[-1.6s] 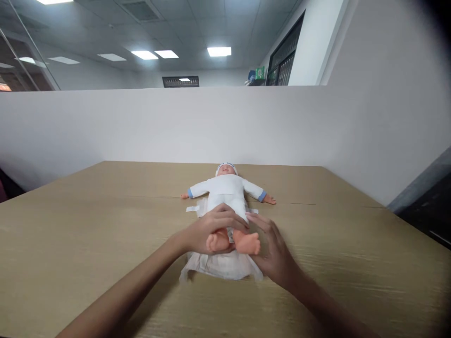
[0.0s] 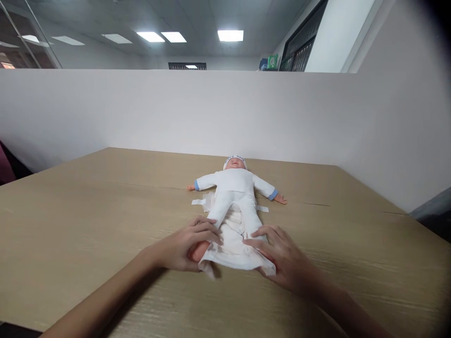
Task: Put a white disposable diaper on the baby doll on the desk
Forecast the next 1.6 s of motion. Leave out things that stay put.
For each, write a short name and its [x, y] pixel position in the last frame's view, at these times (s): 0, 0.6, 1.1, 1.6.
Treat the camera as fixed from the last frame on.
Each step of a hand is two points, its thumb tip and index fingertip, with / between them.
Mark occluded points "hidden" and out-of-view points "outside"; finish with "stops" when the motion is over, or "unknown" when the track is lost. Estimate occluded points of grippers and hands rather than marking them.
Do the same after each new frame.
white disposable diaper: [233, 239] [234, 202] [234, 200] [233, 223]
left hand: [210, 270]/[222, 248] [225, 183]/[225, 183] [225, 181]/[224, 186] [215, 199]/[218, 205]
right hand: [259, 259]/[246, 245] [250, 190]/[247, 186] [248, 187]/[243, 185] [255, 207]/[251, 206]

